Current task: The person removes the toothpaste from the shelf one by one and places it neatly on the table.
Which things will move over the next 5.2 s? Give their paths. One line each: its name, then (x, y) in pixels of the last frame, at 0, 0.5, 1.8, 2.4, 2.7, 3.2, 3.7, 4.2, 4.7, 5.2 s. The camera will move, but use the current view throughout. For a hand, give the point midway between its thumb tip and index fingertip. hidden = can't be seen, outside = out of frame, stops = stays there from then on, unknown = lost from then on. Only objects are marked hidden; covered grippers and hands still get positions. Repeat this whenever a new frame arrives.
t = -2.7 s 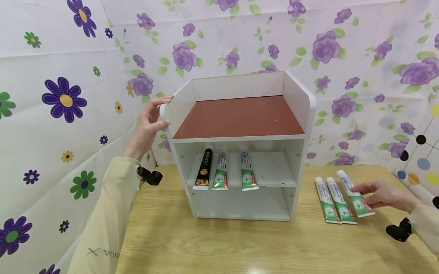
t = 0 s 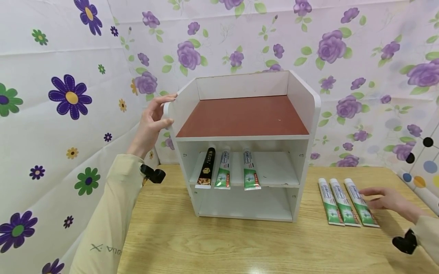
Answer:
right hand: (355, 197) (337, 186) (301, 204) (282, 199) (274, 186) (263, 173) (256, 164) (246, 168) (242, 170) (246, 170)

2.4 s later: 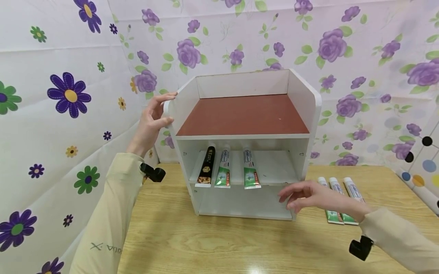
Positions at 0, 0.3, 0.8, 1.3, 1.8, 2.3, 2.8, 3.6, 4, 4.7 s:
green and white toothpaste tube: (250, 168) (250, 168) (250, 168) (250, 168) (250, 168) (248, 169) (252, 170) (256, 172) (258, 187) (278, 205)
right hand: (282, 198) (274, 185) (263, 172) (256, 163) (246, 167) (242, 169) (246, 169) (255, 175) (262, 187) (283, 201)

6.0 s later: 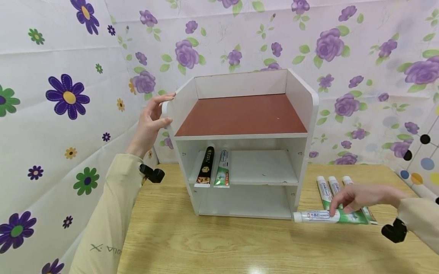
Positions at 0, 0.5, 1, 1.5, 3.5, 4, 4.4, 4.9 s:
green and white toothpaste tube: (331, 217) hidden hidden hidden (377, 195) (373, 195) (369, 196) (369, 198)
right hand: (332, 209) (346, 206) (348, 197) (347, 191) (366, 199) (364, 200) (363, 201) (360, 190)

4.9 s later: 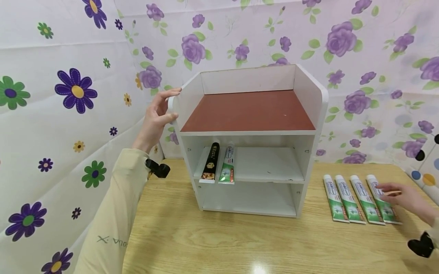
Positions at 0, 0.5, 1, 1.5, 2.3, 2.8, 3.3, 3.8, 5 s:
right hand: (369, 191) (349, 183) (329, 186) (313, 193) (271, 179) (249, 163) (232, 160) (225, 160) (225, 163)

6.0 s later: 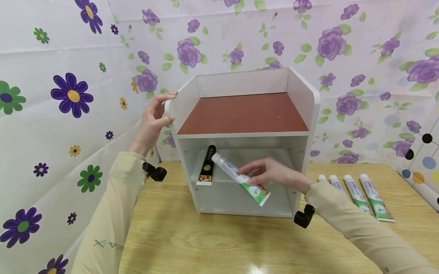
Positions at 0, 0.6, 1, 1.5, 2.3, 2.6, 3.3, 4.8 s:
green and white toothpaste tube: (241, 179) (250, 194) (263, 200) (287, 207) (332, 213) (346, 208) (359, 196) hidden
right hand: (240, 177) (252, 191) (262, 196) (282, 201) (321, 207) (334, 203) (352, 194) unknown

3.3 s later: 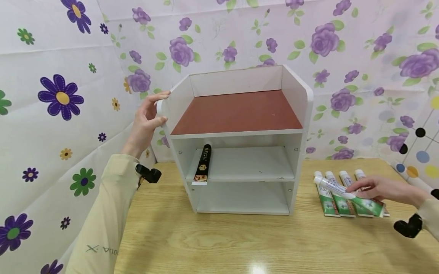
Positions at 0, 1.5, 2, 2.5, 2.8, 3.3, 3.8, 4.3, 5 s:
green and white toothpaste tube: (349, 196) hidden hidden hidden (370, 192) (365, 191) stops

